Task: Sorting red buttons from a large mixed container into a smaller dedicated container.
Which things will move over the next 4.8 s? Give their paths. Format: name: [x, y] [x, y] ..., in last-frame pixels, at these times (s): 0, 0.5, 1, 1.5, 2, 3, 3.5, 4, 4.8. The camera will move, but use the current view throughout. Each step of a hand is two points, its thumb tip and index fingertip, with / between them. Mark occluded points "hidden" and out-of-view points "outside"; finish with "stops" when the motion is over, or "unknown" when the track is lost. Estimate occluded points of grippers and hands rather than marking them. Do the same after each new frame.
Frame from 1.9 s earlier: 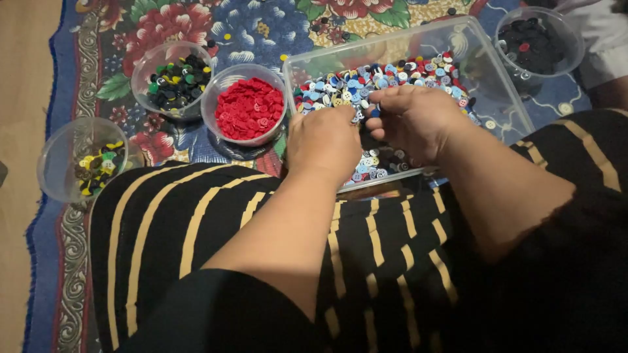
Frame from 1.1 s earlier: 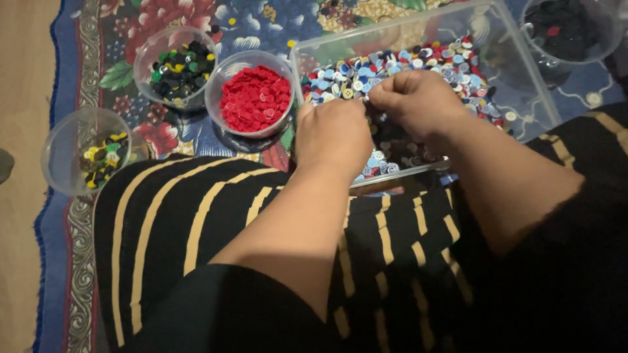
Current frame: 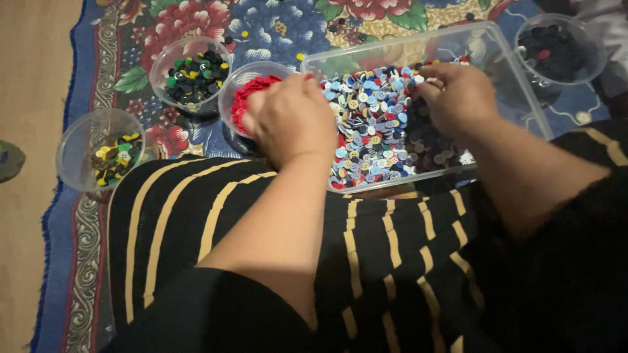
small red button: hidden hidden hidden hidden hidden [362, 108] [292, 87] hidden hidden
left hand: [307, 79]/[307, 88] [345, 100]/[347, 109] [358, 112]/[359, 106] [359, 112]/[350, 122] [291, 102]/[293, 114] [351, 110]/[354, 114] [290, 91]/[289, 91] [306, 98]/[312, 92] [279, 99]/[284, 102]
right hand: [425, 89]/[426, 75] [398, 119]/[392, 109] [367, 103]/[370, 110] [430, 108]/[429, 99] [436, 119]/[442, 116] [370, 104]/[367, 112] [412, 108]/[413, 100] [399, 104]/[400, 103] [392, 126]/[388, 119]

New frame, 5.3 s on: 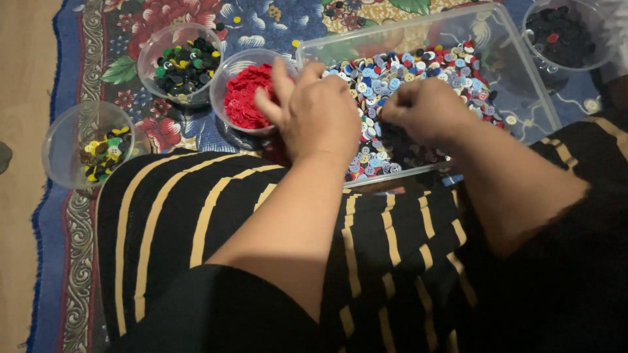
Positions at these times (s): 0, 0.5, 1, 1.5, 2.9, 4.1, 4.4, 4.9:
left hand: [342, 88]/[346, 99] [357, 92]/[356, 97] [308, 82]/[311, 89] [344, 90]/[343, 96] [351, 110]/[349, 109] [332, 97]/[341, 99] [337, 101]/[344, 104] [356, 106]/[352, 109]
right hand: [389, 116]/[389, 116] [373, 90]/[366, 90] [388, 122]/[387, 110] [386, 118]/[385, 107] [377, 110]/[384, 117] [381, 113]/[384, 105] [373, 123]/[376, 116] [365, 100]/[374, 115]

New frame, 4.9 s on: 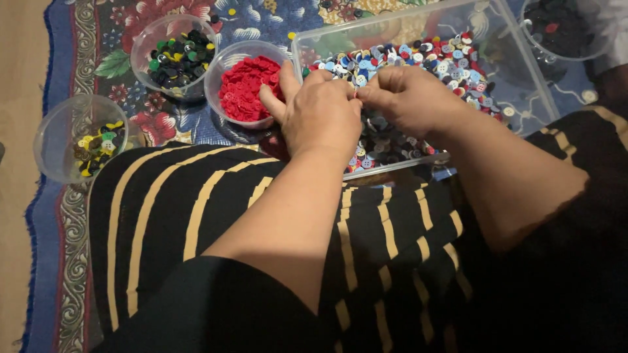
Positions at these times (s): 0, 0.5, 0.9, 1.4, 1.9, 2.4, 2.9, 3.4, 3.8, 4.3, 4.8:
left hand: [354, 100]/[349, 103] [331, 93]/[337, 87] [359, 112]/[340, 106] [336, 107]/[336, 113] [306, 83]/[305, 94] [330, 95]/[335, 94] [343, 126]/[345, 122] [346, 122]/[347, 122] [354, 101]/[354, 108] [342, 98]/[344, 108] [345, 96]/[345, 107]
right hand: [362, 94]/[371, 109] [386, 104]/[384, 95] [358, 121]/[362, 110] [360, 120]/[361, 116] [436, 76]/[432, 70] [420, 93]/[417, 79] [384, 114]/[379, 96] [380, 117]/[379, 107] [368, 101]/[367, 107] [372, 109]/[360, 94] [368, 102]/[371, 100]

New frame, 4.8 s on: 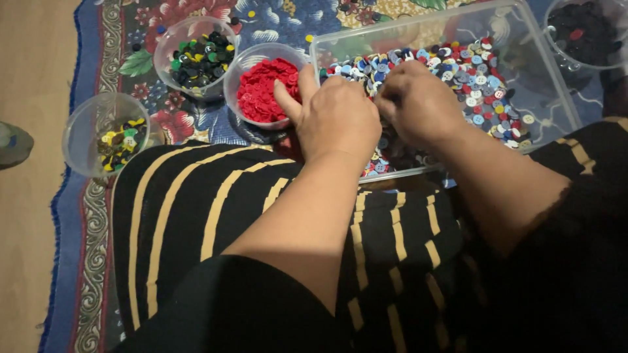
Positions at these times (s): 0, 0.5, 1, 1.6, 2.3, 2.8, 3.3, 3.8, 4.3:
left hand: [358, 98]/[358, 108] [360, 87]/[357, 107] [300, 64]/[301, 83] [334, 105]/[344, 103] [372, 93]/[358, 93] [306, 88]/[307, 88] [344, 85]/[345, 92] [356, 91]/[366, 92] [362, 87]/[370, 85]
right hand: [380, 104]/[383, 102] [379, 91]/[377, 94] [407, 84]/[403, 77] [379, 118]/[371, 107] [375, 83]/[371, 89] [379, 100]/[371, 85] [370, 99]/[371, 97] [395, 74]/[385, 89] [377, 93]/[376, 96]

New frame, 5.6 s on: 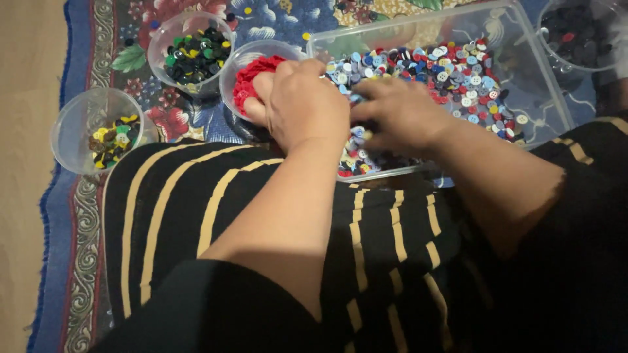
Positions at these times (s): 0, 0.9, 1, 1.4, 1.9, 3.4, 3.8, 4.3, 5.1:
left hand: [321, 83]/[325, 70] [352, 84]/[356, 92] [365, 80]/[361, 91] [351, 73]/[351, 83] [342, 77]/[332, 72] [299, 76]/[288, 91] [365, 103]/[353, 110] [364, 125]/[356, 133] [361, 123]/[358, 123]
right hand: [369, 147]/[350, 121] [395, 74]/[392, 77] [392, 73]/[385, 77] [387, 71]/[372, 65] [398, 93]/[385, 84] [391, 98]/[374, 79] [392, 105]/[370, 100] [380, 119]/[370, 110] [381, 122]/[380, 113]

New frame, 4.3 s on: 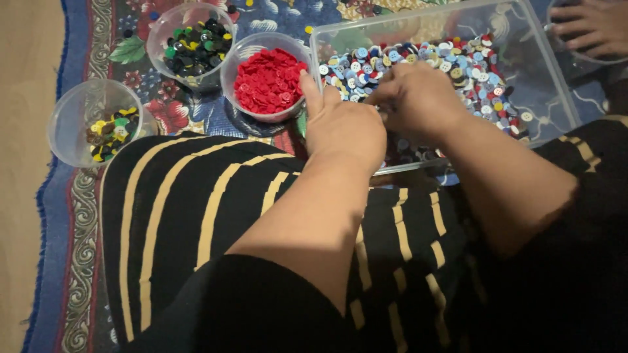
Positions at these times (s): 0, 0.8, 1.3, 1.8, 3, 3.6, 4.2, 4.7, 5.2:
left hand: [366, 121]/[358, 129] [364, 119]/[360, 119] [363, 110]/[362, 115] [300, 76]/[346, 71] [377, 92]/[363, 93] [309, 71]/[313, 77] [355, 97]/[355, 101] [356, 107]/[355, 107] [357, 109]/[355, 113]
right hand: [382, 115]/[372, 105] [383, 118]/[382, 109] [376, 105]/[387, 110] [374, 76]/[362, 82] [385, 88]/[384, 102] [390, 104]/[392, 94] [393, 98]/[394, 103] [405, 97]/[398, 93] [386, 104]/[386, 98]

